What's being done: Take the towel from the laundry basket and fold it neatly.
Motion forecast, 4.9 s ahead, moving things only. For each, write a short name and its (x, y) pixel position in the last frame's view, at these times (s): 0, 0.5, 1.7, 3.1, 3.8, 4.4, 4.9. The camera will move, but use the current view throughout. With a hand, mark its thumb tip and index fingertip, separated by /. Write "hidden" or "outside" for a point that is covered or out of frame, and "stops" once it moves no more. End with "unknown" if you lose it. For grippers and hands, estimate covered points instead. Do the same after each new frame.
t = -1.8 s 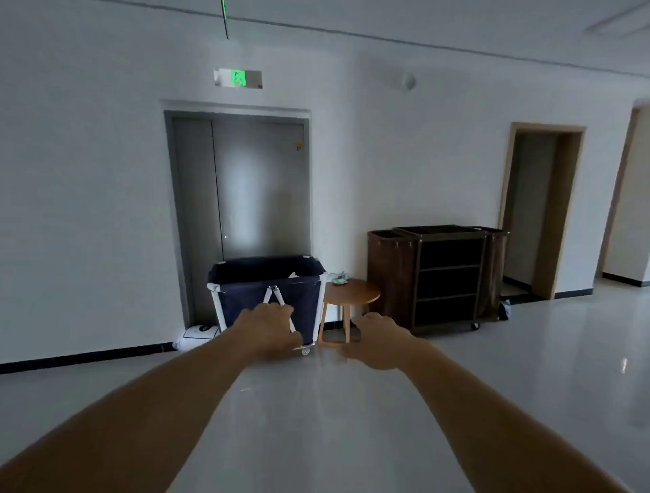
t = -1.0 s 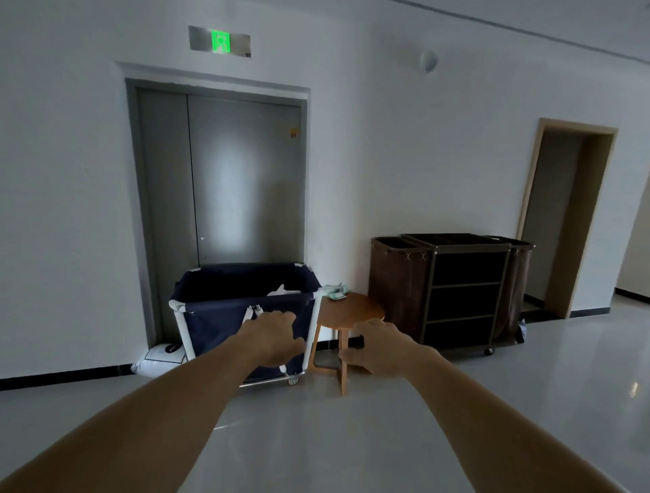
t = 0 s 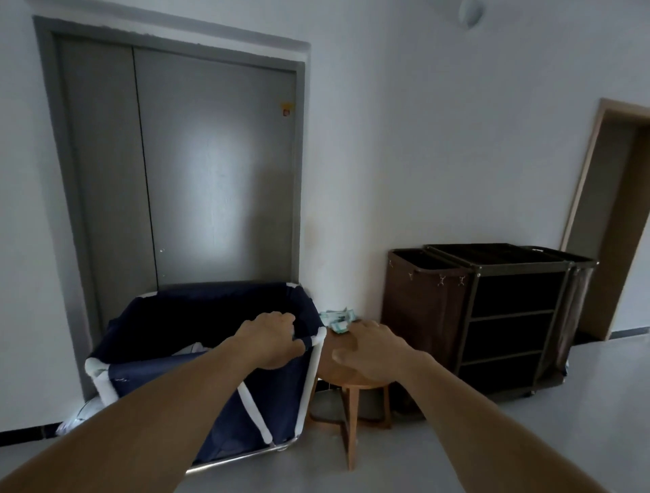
white towel: (269, 331) (269, 331) (269, 331) (264, 302) (325, 240) (367, 263) (364, 301)
left hand: (303, 345)/(292, 335) (309, 286)/(300, 274) (278, 290)/(269, 288) (257, 296)/(253, 299) (326, 227)/(325, 232) (360, 245)/(359, 244) (362, 290)/(358, 282)
right hand: (332, 353)/(345, 328) (329, 287)/(335, 274) (284, 294)/(285, 290) (271, 289)/(275, 291) (332, 228)/(334, 229) (369, 238)/(371, 238) (373, 276)/(370, 274)

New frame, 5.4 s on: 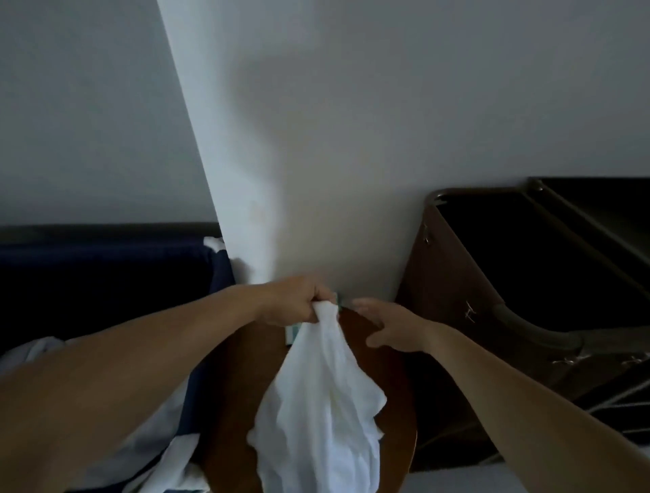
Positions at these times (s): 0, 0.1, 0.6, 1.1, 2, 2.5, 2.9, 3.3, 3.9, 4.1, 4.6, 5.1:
white towel: (320, 412) (325, 405) (333, 385) (320, 360) (325, 354) (303, 353) (305, 362) (314, 393) (303, 364) (296, 374) (314, 393) (314, 404)
left hand: (326, 319)/(336, 319) (335, 304)/(350, 300) (307, 327)/(321, 268) (293, 224)/(283, 235) (311, 190)/(319, 192) (311, 176)/(317, 166) (267, 211)/(257, 222) (334, 322)/(344, 293) (308, 237)/(312, 244) (265, 289)/(257, 286) (332, 299)/(337, 302) (348, 304)/(353, 294)
right hand: (366, 339)/(352, 307) (349, 348)/(338, 319) (317, 273)/(331, 279) (392, 287)/(390, 296) (355, 279)/(374, 250) (300, 343)/(312, 340) (353, 341)/(360, 338) (340, 306)/(346, 302) (354, 329)/(350, 332) (376, 305)/(377, 310) (353, 311)/(356, 304) (348, 286)/(344, 275)

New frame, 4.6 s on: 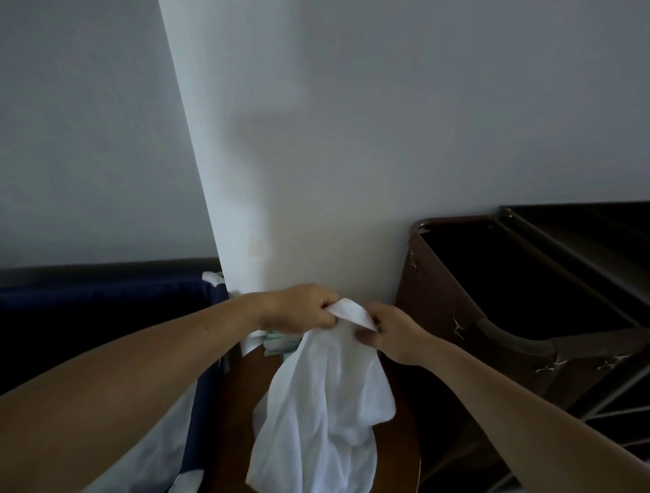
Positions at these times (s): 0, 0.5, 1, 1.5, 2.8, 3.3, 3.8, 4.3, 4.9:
white towel: (323, 407) (324, 412) (318, 402) (321, 398) (330, 382) (330, 393) (320, 381) (338, 296) (347, 304)
left hand: (333, 320)/(338, 323) (348, 324)/(351, 315) (305, 283)/(289, 292) (327, 290)/(342, 295) (331, 246)/(337, 257) (338, 264)/(347, 270) (335, 262)/(340, 241) (326, 210)/(343, 207) (350, 284)/(339, 295)
right hand: (352, 332)/(354, 325) (347, 308)/(343, 297) (402, 293)/(394, 297) (339, 295)/(367, 303) (343, 246)/(341, 258) (340, 258)/(347, 247) (344, 231)/(348, 236) (377, 60)/(365, 65) (382, 70)/(368, 77)

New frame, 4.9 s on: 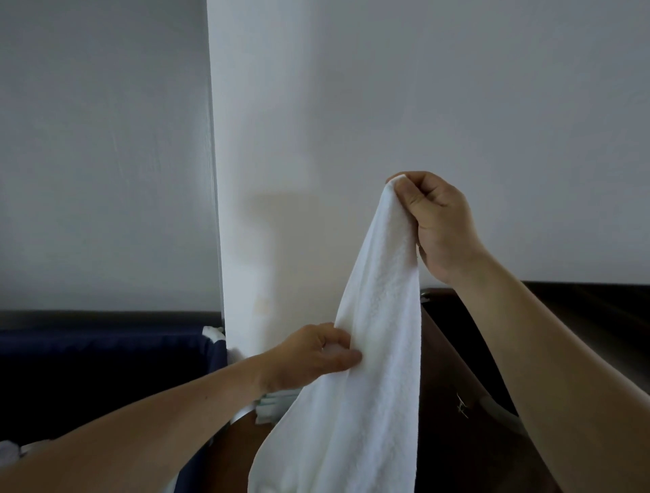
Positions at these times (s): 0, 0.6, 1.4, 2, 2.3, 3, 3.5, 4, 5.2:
white towel: (361, 376) (373, 373) (386, 379) (382, 381) (380, 386) (349, 417) (381, 387) (394, 382) (350, 385)
left hand: (362, 355)/(351, 365) (332, 351)/(324, 354) (327, 365)/(324, 376) (314, 361)/(305, 353) (308, 356)/(307, 362) (362, 303)/(353, 289) (339, 409)/(341, 373) (282, 370)/(279, 376) (232, 280)/(239, 290)
right hand: (397, 181)/(386, 184) (441, 185)/(428, 187) (473, 176)/(463, 181) (476, 198)/(467, 200) (484, 206)/(474, 208) (367, 293)/(370, 304) (427, 220)/(426, 229) (470, 236)/(468, 247) (473, 267)/(472, 277)

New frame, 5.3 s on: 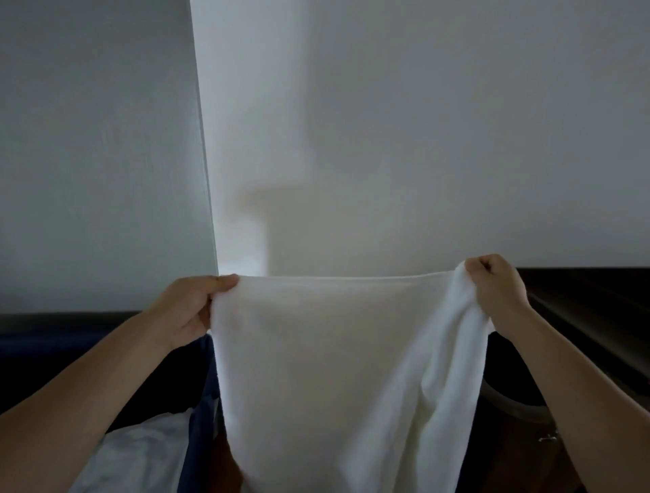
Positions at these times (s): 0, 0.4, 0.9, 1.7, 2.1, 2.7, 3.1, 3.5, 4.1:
white towel: (345, 381) (351, 414) (346, 431) (342, 324) (352, 332) (328, 335) (322, 341) (315, 343) (313, 342)
left hand: (237, 283)/(244, 290) (349, 298)/(347, 308) (356, 301)/(367, 310) (345, 163)/(363, 151) (329, 184)/(346, 175) (299, 178)/(313, 165) (292, 178)/(308, 166) (274, 181)/(290, 169) (262, 196)/(277, 184)
right hand: (468, 259)/(468, 268) (370, 291)/(376, 306) (363, 299)/(357, 322) (401, 266)/(395, 228) (388, 309)/(388, 275) (390, 357)/(389, 345) (395, 359)/(389, 353) (407, 344)/(414, 347) (405, 352)/(414, 366)

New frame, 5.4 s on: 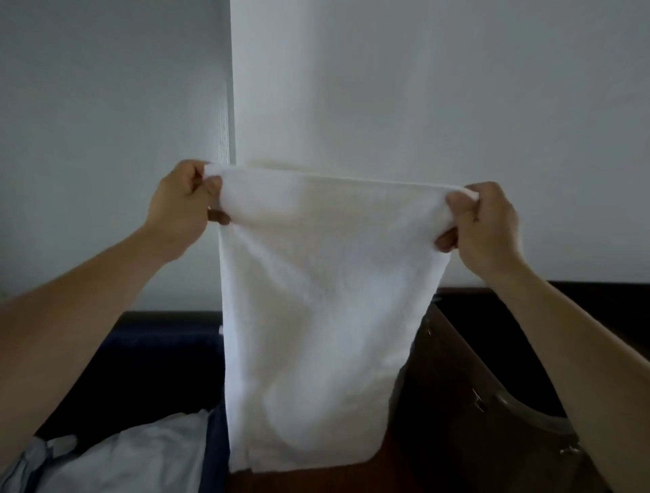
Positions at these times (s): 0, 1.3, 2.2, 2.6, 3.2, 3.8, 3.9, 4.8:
white towel: (325, 315) (358, 314) outside outside outside outside outside outside
left hand: (212, 178)/(216, 179) (239, 196)/(242, 194) outside outside (257, 482)/(250, 480) outside outside outside
right hand: (460, 189)/(461, 196) (480, 204)/(483, 204) outside outside (378, 486)/(383, 490) outside outside outside

